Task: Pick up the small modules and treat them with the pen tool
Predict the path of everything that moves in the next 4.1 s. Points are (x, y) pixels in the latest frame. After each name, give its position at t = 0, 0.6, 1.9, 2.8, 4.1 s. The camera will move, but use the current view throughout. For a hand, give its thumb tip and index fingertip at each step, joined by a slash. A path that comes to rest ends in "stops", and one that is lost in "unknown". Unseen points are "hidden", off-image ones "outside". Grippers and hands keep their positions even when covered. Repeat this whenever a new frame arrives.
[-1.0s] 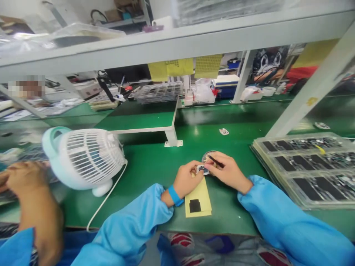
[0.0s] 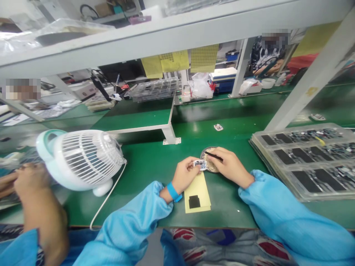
black pen-like tweezers: (214, 156) (213, 158) (205, 173) (205, 175) (209, 171)
small white module: (200, 164) (201, 163) (195, 161) (195, 169) (196, 171)
right hand: (211, 157)/(206, 154) (206, 161)/(207, 160) (200, 179)/(201, 178) (198, 185)/(200, 181) (202, 178)/(204, 176)

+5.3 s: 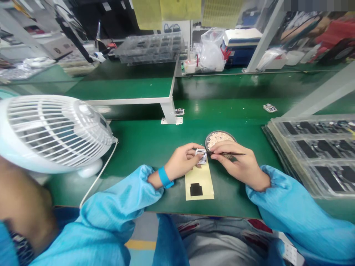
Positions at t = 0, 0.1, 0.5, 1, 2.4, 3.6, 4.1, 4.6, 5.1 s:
black pen-like tweezers: (226, 153) (228, 154) (234, 153) (228, 146) outside (217, 143) (219, 143) (223, 142) (219, 145)
small white module: (201, 156) (201, 155) (201, 152) (197, 148) (197, 153) (200, 146) (201, 147) stops
left hand: (206, 155)/(205, 150) (205, 153)/(205, 148) (201, 147)/(204, 143) (198, 144)/(200, 139) (203, 152)/(199, 147) (197, 154)/(202, 137) (202, 157)/(203, 139) (202, 155)/(202, 139) (204, 157)/(203, 141)
right hand: (215, 157)/(212, 154) (216, 157)/(213, 154) (218, 156)/(219, 153) (217, 153)/(220, 151) outside/(352, 123) (206, 151)/(208, 155) (208, 151)/(209, 154) (206, 152)/(211, 145) (205, 152)/(209, 143)

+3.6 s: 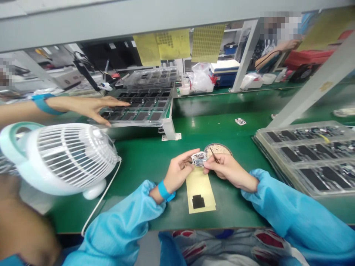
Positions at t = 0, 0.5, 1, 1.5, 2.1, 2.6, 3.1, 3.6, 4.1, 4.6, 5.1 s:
black pen-like tweezers: (214, 154) (215, 155) (218, 153) (215, 156) (210, 151) (210, 150) (211, 160) (221, 151) (225, 145) (230, 143) (211, 178)
small white module: (199, 158) (201, 160) (201, 158) (203, 160) (210, 160) (213, 158) (205, 161) (198, 155) (193, 126) (183, 129) (183, 129)
small white module: (240, 121) (240, 121) (240, 121) (240, 121) (240, 121) (240, 121) (240, 121) (240, 121) (240, 121) (228, 120) (204, 162)
left hand: (197, 166)/(200, 150) (202, 168)/(201, 152) (202, 166)/(201, 153) (203, 168)/(202, 154) (203, 163)/(197, 158) (205, 162)/(199, 156) (201, 164)/(202, 156) (195, 154)/(196, 146) (196, 129)/(186, 121) (228, 126)/(221, 120) (205, 167)/(203, 156)
right hand: (205, 163)/(207, 167) (206, 163)/(208, 166) (204, 163)/(209, 157) (203, 163)/(206, 155) (197, 164)/(206, 161) (200, 164)/(206, 160) (206, 162)/(202, 158) (218, 154)/(213, 152) (223, 147)/(220, 149) (225, 143)/(224, 147) (205, 184)/(205, 181)

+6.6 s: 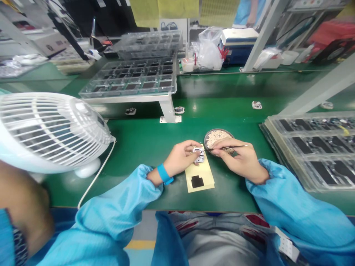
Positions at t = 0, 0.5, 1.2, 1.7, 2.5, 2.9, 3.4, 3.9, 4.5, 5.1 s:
black pen-like tweezers: (227, 147) (229, 146) (232, 144) (229, 148) (227, 150) (227, 147) (228, 142) (271, 147) (333, 111) (347, 99)
small white module: (199, 154) (199, 153) (199, 150) (198, 149) (197, 148) (197, 148) (198, 148) (190, 145) (196, 153) (198, 158)
left hand: (203, 153)/(202, 148) (204, 151)/(203, 146) (201, 144)/(202, 141) (200, 143)/(200, 139) (199, 144)/(199, 139) (198, 143)/(198, 138) (198, 143)/(200, 139) (202, 150)/(198, 137) (207, 155)/(203, 150) (210, 155)/(206, 156)
right hand: (215, 151)/(213, 151) (217, 150)/(216, 147) (219, 148)/(220, 145) (216, 151)/(215, 149) (214, 153)/(213, 151) (216, 151)/(215, 149) (221, 146)/(222, 145) (263, 133)/(271, 153) (321, 122)/(331, 116) (330, 110)/(331, 105)

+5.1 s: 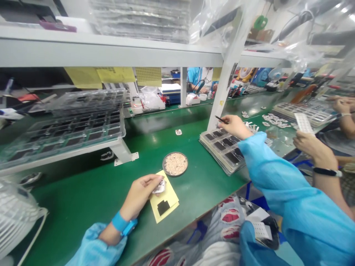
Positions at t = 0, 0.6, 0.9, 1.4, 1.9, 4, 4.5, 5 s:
black pen-like tweezers: (222, 120) (164, 163) (165, 162) (165, 162) (166, 162) hidden hidden (169, 169)
small white module: (159, 186) (158, 175) (161, 173) (160, 173) (161, 173) (169, 164) (166, 167) (165, 169)
left hand: (163, 177)/(163, 180) (145, 169)/(153, 168) (148, 171)/(154, 166) (152, 173)/(155, 165) (158, 177)/(155, 165) (159, 178)/(158, 168) stops
right hand: (219, 126)/(219, 123) (156, 174)/(162, 178) (157, 171)/(164, 176) stops

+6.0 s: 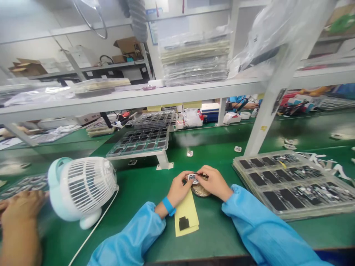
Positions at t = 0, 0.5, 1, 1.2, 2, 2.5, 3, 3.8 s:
black pen-like tweezers: (202, 176) (208, 165) (206, 166) (206, 179) (194, 194) (194, 198) (200, 186) (208, 184)
small white module: (192, 178) (195, 152) stops
small white module: (190, 153) (187, 156) (183, 159) (182, 160) (173, 185) (179, 201) (179, 201) (181, 193)
left hand: (191, 179)/(194, 174) (197, 150)/(190, 146) unknown
right hand: (197, 176)/(197, 176) (206, 165)/(204, 166) (205, 165)/(205, 172) (204, 165)/(202, 175) (187, 200)/(191, 197) (187, 205)/(190, 203) (192, 192)/(193, 190) (198, 189)/(200, 186)

